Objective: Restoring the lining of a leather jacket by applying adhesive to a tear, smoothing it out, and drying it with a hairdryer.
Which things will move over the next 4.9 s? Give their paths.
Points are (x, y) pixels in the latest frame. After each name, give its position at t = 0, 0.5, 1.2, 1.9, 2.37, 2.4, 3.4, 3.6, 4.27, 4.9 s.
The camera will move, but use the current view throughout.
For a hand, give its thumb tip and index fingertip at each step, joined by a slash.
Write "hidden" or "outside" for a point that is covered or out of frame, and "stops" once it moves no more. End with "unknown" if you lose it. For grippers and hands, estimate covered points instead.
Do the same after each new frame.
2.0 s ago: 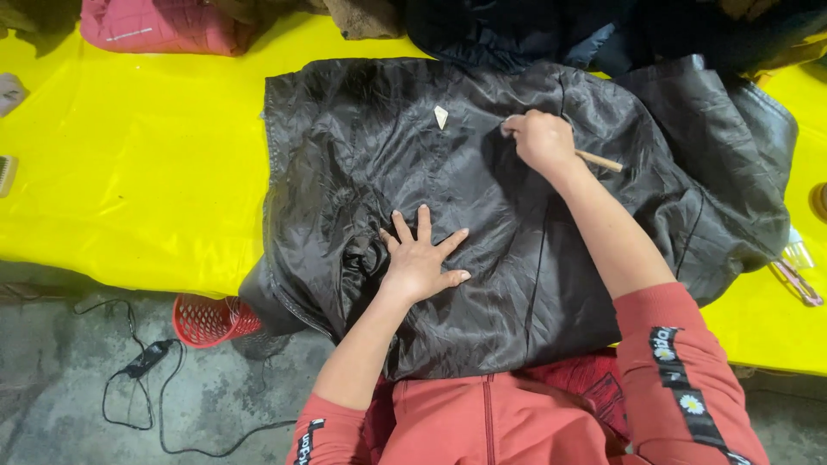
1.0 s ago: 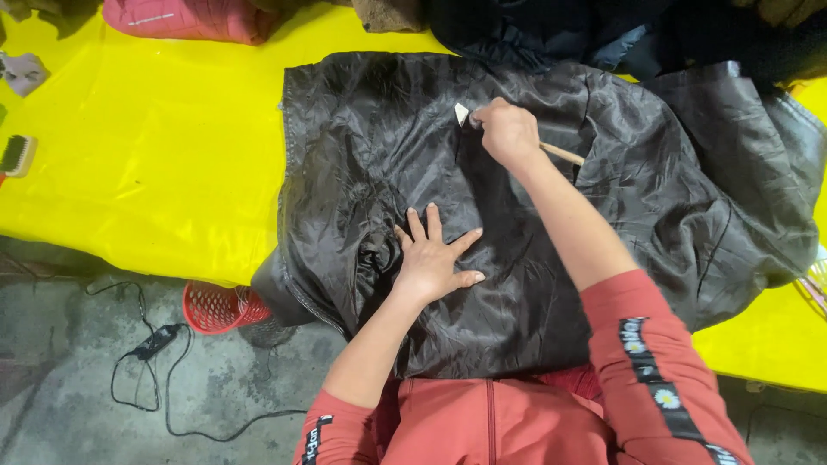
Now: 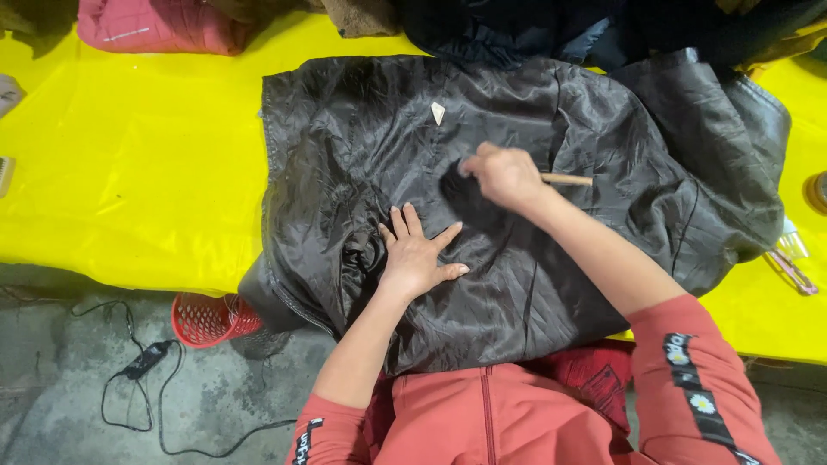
small hammer with wooden handle: (545, 177) (562, 190) (593, 209) (631, 195) (628, 184) (621, 190) (553, 186) (531, 184) (522, 158) (518, 192)
left hand: (465, 270)/(456, 226) (465, 270)/(464, 236) (460, 276)/(441, 245) (460, 277)/(441, 246) (462, 278)/(442, 248) (462, 278)/(442, 248) (461, 277)/(452, 242) stops
right hand: (474, 175)/(468, 179) (489, 192)/(487, 196) (520, 230)/(516, 234) (535, 225)/(530, 230) (545, 182)/(538, 181) (536, 192)/(529, 190) (482, 189)/(475, 190) (465, 190)/(453, 192) (460, 140)/(452, 136) (449, 194)/(439, 195)

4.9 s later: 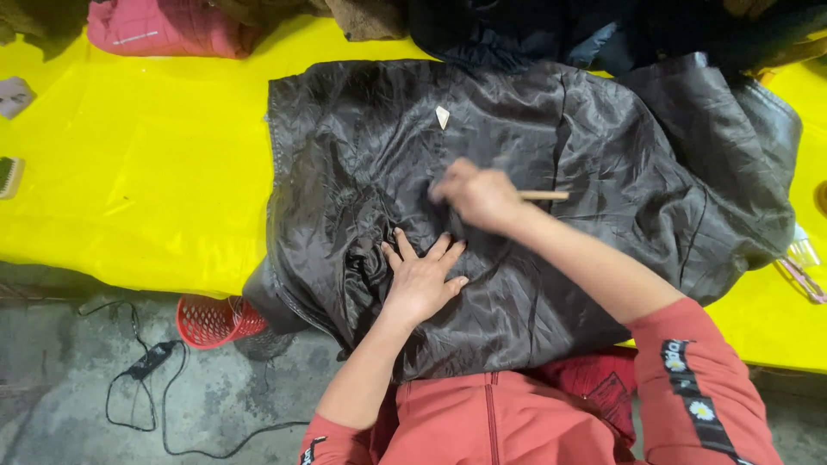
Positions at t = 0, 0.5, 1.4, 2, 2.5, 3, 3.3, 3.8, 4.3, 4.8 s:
small hammer with wooden handle: (522, 195) (522, 194) (544, 168) (549, 178) (558, 180) (558, 181) (560, 181) (562, 182) (549, 177) (521, 187)
right hand: (452, 197)/(442, 198) (451, 197)/(444, 200) (484, 143)/(476, 137) (490, 144)/(477, 135) (492, 144)/(478, 136) (491, 145)/(479, 135) (493, 145)/(479, 134) (491, 144)/(479, 133) (484, 155)/(468, 148) (450, 177)/(434, 173)

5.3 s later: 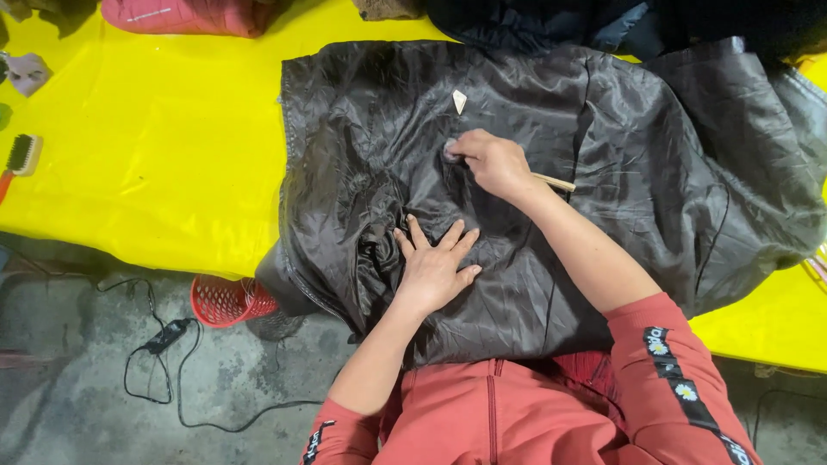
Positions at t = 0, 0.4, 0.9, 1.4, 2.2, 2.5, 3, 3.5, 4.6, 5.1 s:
small hammer with wooden handle: (535, 177) (573, 173) (589, 181) (549, 180) (526, 191) (611, 171) (631, 184) (654, 196) (594, 182) (563, 176)
right hand: (462, 163)/(446, 157) (489, 169)/(473, 166) (506, 175)/(490, 170) (479, 163)/(465, 156) (457, 190)/(441, 193) (539, 151)/(525, 151) (559, 169)/(542, 169) (567, 203)/(548, 205) (519, 176)/(503, 171) (491, 173)/(475, 168)

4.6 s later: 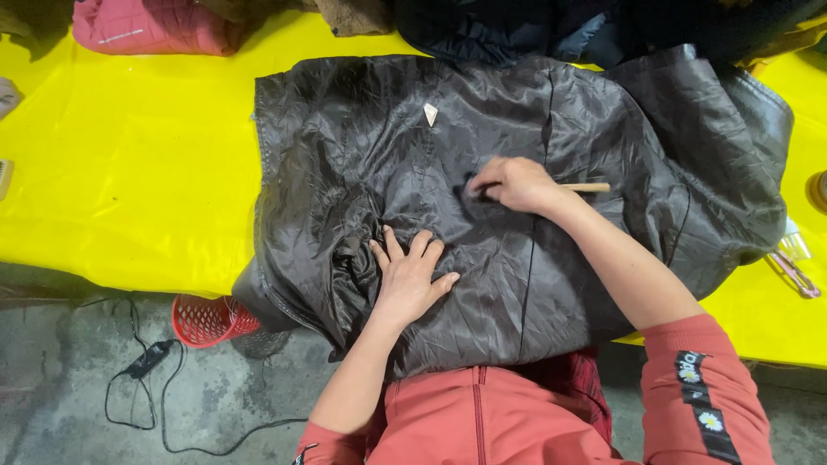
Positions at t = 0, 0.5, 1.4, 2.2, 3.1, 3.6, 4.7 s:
small hammer with wooden handle: (563, 187) (534, 183) (500, 172) (532, 193) (547, 207) (521, 199) (490, 195)
left hand: (454, 279)/(439, 247) (453, 279)/(436, 250) (453, 279)/(434, 249) (453, 278)/(434, 248) (438, 265)/(391, 216) stops
right hand: (492, 184)/(476, 180) (465, 182)/(448, 177) (433, 164)/(422, 160) (463, 182)/(450, 180) (480, 214)/(467, 211) (456, 203)/(442, 201) (423, 213)/(407, 216)

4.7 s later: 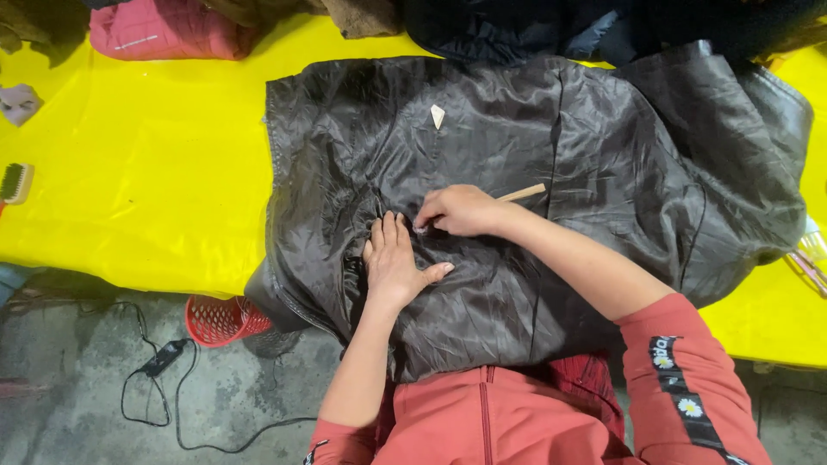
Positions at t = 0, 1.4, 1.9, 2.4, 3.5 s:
small hammer with wooden handle: (503, 199) (610, 219) (611, 194) (604, 198) (543, 195)
left hand: (452, 270)/(400, 221) (455, 274)/(415, 220) (507, 263)/(497, 220) (460, 193)/(426, 153) (437, 218)/(408, 151)
right hand: (435, 217)/(419, 220) (524, 238)/(507, 239) (550, 163)/(540, 152) (549, 163)/(541, 148) (474, 185)/(461, 180)

